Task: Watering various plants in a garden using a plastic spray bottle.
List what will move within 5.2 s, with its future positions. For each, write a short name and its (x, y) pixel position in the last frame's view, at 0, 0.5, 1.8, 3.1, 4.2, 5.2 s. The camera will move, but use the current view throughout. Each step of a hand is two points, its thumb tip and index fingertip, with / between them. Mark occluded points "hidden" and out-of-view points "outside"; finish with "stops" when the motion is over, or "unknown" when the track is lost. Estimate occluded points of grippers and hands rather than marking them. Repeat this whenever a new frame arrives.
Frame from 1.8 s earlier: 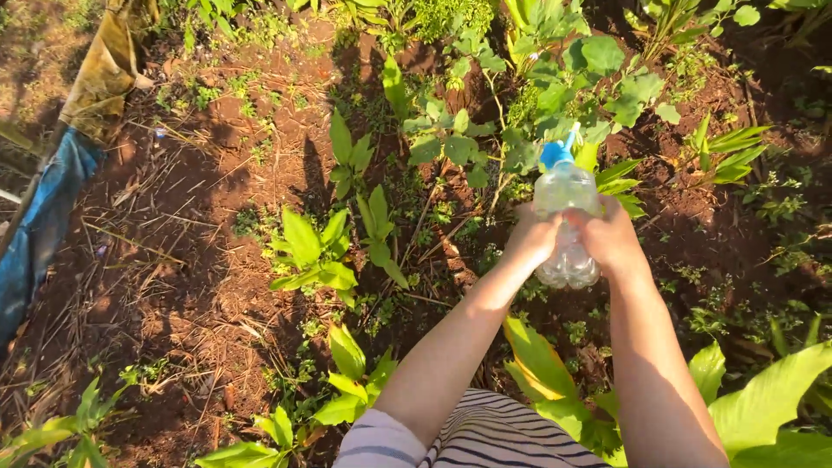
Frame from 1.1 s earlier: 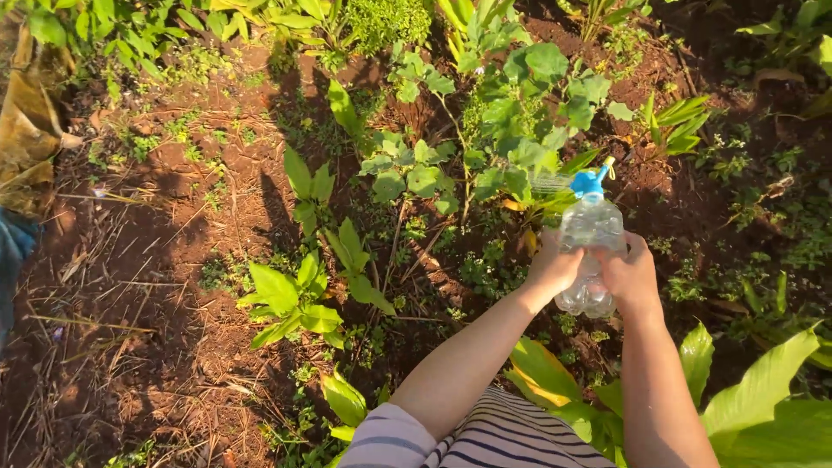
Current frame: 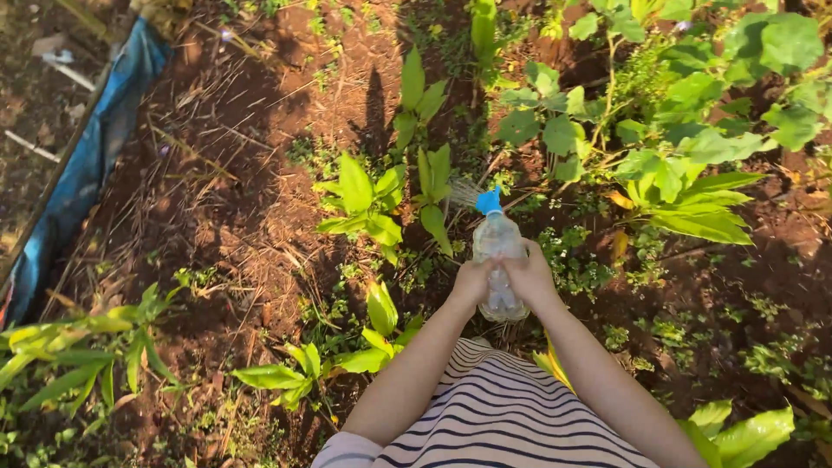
clear plastic spray bottle with blue nozzle: (499, 256) (474, 263) (470, 217) (559, 45) (439, 141) (424, 198)
left hand: (495, 258)/(494, 278) (473, 263)/(471, 273) (472, 205)/(462, 228) (571, 31)/(547, 57) (429, 125)/(425, 154) (419, 192)/(418, 212)
right hand: (496, 257)/(522, 245) (469, 269)/(495, 245) (464, 210)/(484, 200) (563, 48)/(592, 40) (427, 131)/(448, 123) (408, 193)/(431, 181)

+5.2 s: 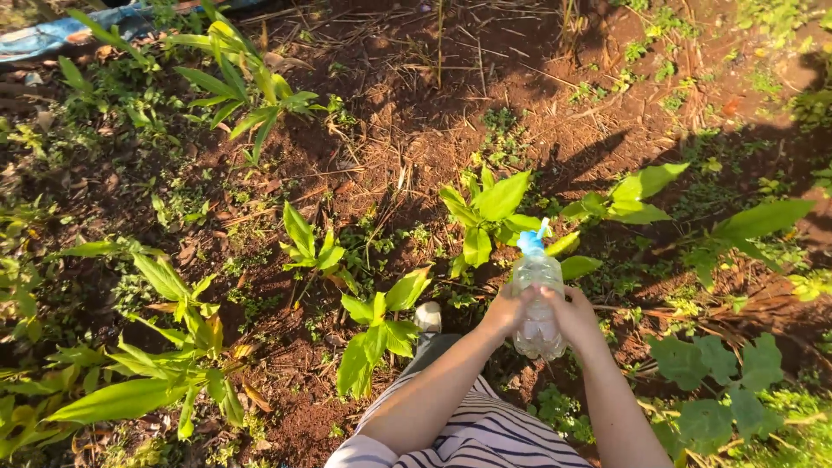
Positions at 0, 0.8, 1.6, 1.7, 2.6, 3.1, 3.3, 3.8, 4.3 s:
clear plastic spray bottle with blue nozzle: (537, 294) (379, 96) outside outside outside outside outside outside outside
left hand: (539, 285)/(518, 288) (375, 92)/(381, 114) outside outside outside outside outside outside outside
right hand: (534, 284)/(559, 291) (367, 89)/(400, 84) outside outside outside outside outside outside outside

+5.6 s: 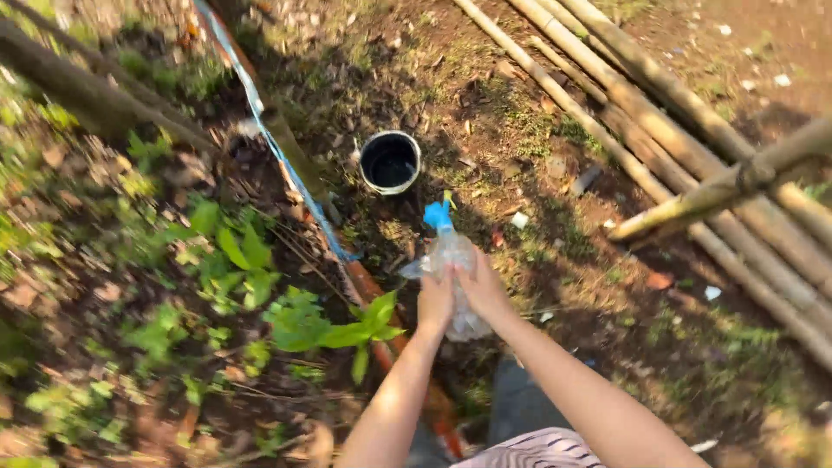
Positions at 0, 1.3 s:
clear plastic spray bottle with blue nozzle: (454, 272) (478, 134)
left hand: (451, 261)/(440, 278) (501, 127)/(463, 127)
right hand: (454, 263)/(471, 246) (464, 107)/(474, 111)

